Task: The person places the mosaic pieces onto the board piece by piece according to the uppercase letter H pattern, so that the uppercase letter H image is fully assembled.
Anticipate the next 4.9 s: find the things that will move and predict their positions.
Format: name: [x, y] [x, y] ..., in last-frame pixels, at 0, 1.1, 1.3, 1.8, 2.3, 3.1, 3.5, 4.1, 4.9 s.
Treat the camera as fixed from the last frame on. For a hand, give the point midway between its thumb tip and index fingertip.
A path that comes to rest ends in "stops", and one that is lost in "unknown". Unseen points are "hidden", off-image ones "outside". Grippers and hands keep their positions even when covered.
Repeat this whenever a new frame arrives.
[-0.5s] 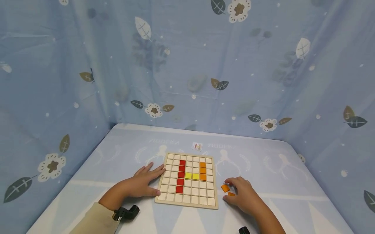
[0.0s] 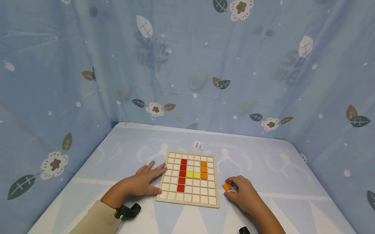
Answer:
orange square mosaic tile: [226, 187] [226, 186] [223, 184] [211, 177] [204, 180] stops
right hand: [223, 189] [223, 188] [219, 185] [207, 179] [200, 182] [200, 182] [200, 184] [203, 184] [212, 184]

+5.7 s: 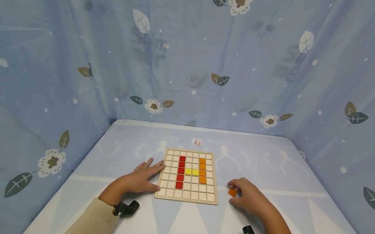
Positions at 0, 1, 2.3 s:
orange square mosaic tile: [233, 192] [230, 190] [203, 188]
right hand: [226, 195] [226, 193] [200, 189]

